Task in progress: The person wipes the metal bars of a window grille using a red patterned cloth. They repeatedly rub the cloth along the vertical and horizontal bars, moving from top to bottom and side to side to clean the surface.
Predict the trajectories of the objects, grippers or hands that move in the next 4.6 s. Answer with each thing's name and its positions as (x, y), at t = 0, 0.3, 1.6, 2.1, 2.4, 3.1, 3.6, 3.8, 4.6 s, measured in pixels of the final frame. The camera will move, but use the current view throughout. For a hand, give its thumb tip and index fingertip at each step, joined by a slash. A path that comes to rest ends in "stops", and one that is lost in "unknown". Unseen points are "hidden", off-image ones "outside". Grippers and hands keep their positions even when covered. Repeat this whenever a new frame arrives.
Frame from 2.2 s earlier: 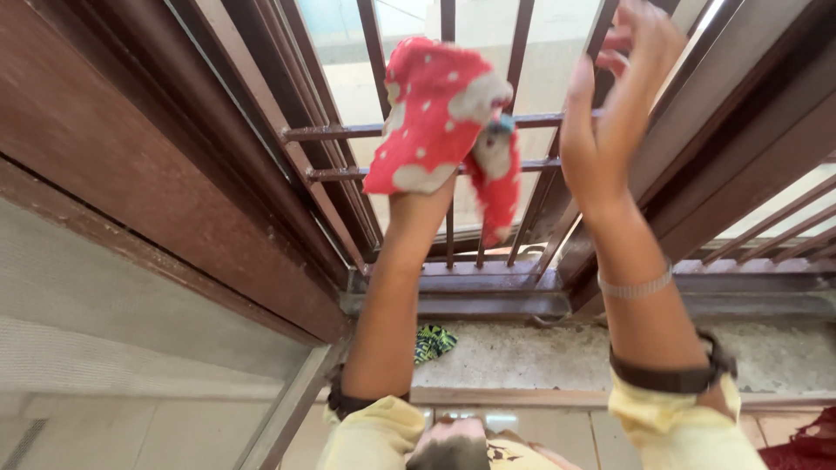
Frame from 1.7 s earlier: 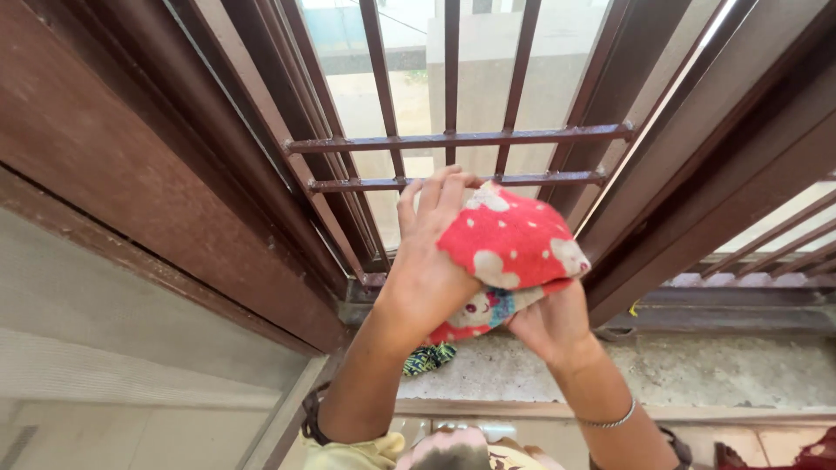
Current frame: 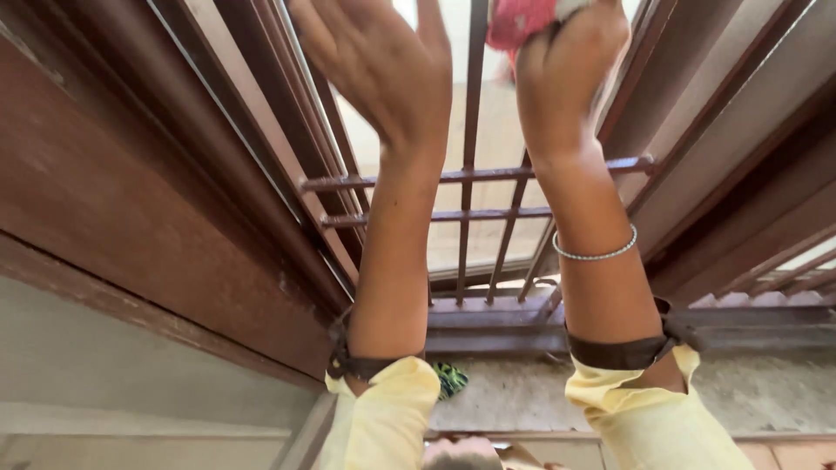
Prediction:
red patterned cloth: (525, 21) (554, 73) (580, 80) (575, 153) (488, 218) (404, 149) (345, 101) (342, 114) hidden
left hand: outside (410, 12)/(406, 53) (408, 26)/(407, 61) (387, 180)/(379, 158) (445, 231)/(457, 204) unknown
right hand: (546, 10)/(543, 9) (529, 105)/(530, 92) (596, 93)/(643, 54) (586, 163)/(595, 140) (500, 203)/(484, 182) (526, 77)/(586, 16) (544, 67)/(587, 6) (548, 75)/(586, 13) (545, 79)/(564, 46)

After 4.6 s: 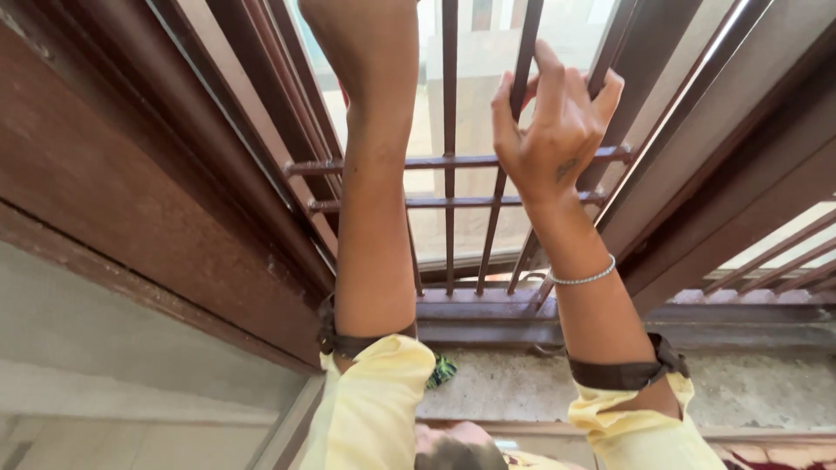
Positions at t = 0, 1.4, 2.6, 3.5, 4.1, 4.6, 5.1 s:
red patterned cloth: hidden (389, 48) (523, 22) (504, 194) (536, 136) (566, 82) (391, 253)
left hand: outside outside (541, 63)/(552, 4) (501, 221)/(513, 170) (413, 252)/(411, 237) (449, 271)/(450, 256) (413, 280)/(414, 242)
right hand: (519, 69)/(537, 35) (503, 79)/(530, 68) (630, 116)/(618, 86) (545, 248)/(541, 241) (596, 38)/(635, 6) (541, 134)/(539, 123) (395, 327)/(391, 259)

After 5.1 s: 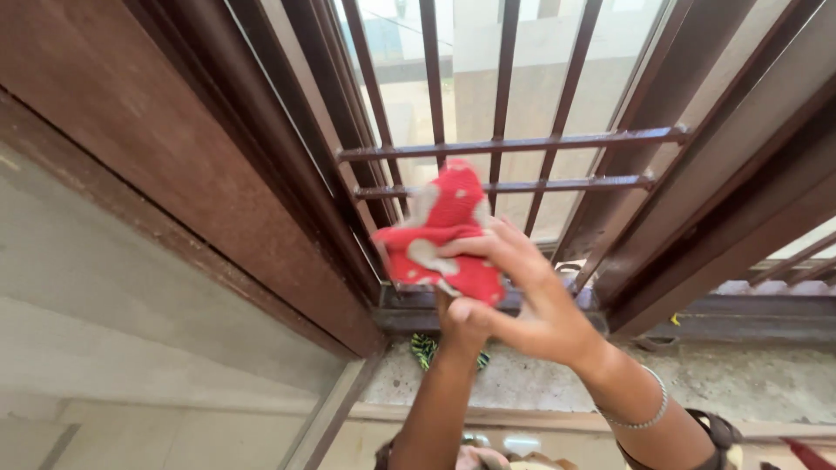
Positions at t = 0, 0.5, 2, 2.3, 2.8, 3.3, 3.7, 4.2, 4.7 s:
red patterned cloth: (444, 242) hidden outside (467, 68) (441, 172) (490, 134) (526, 107) (574, 16) hidden

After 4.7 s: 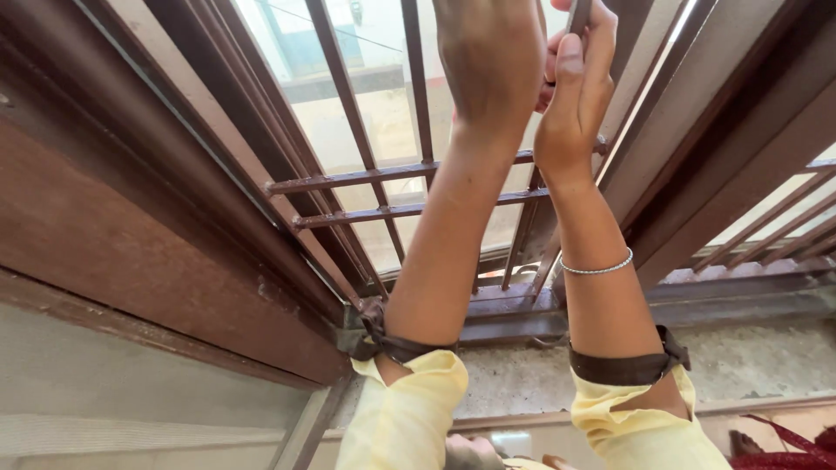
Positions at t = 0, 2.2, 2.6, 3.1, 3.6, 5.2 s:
red patterned cloth: hidden (528, 55) (458, 228) (391, 158) (328, 93) (395, 45)
right hand: (576, 41)/(567, 12) (524, 114)/(511, 102) (466, 258)/(455, 231) (487, 81)/outside (531, 42)/(533, 55) (529, 49)/(531, 48)

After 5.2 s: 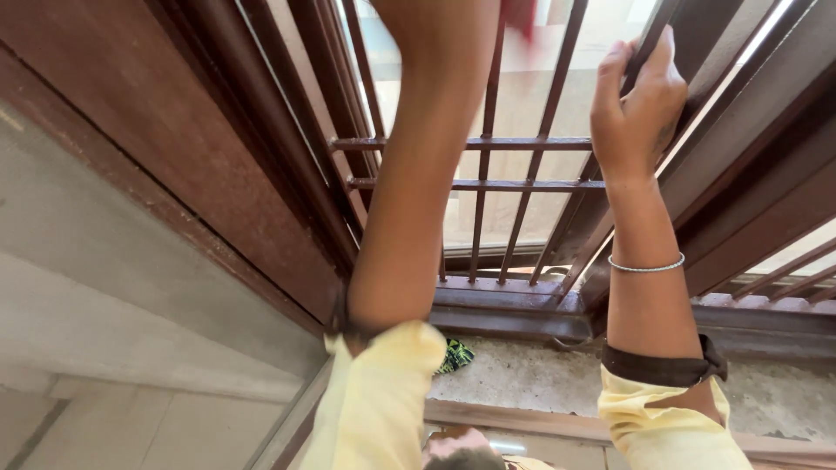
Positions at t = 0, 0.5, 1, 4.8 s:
red patterned cloth: (519, 16) (508, 47) (501, 68) (513, 72)
right hand: (625, 43)/(623, 44) (629, 52)/(633, 39) (626, 53)/(623, 61) (654, 56)/(644, 31)

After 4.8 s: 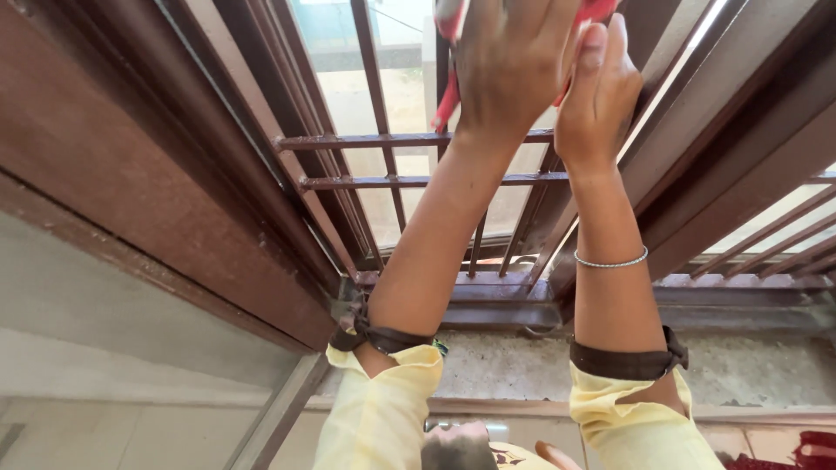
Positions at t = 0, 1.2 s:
red patterned cloth: (451, 59) (650, 1)
left hand: (569, 17)/outside outside
right hand: (595, 39)/(587, 11) (679, 35)/(618, 40)

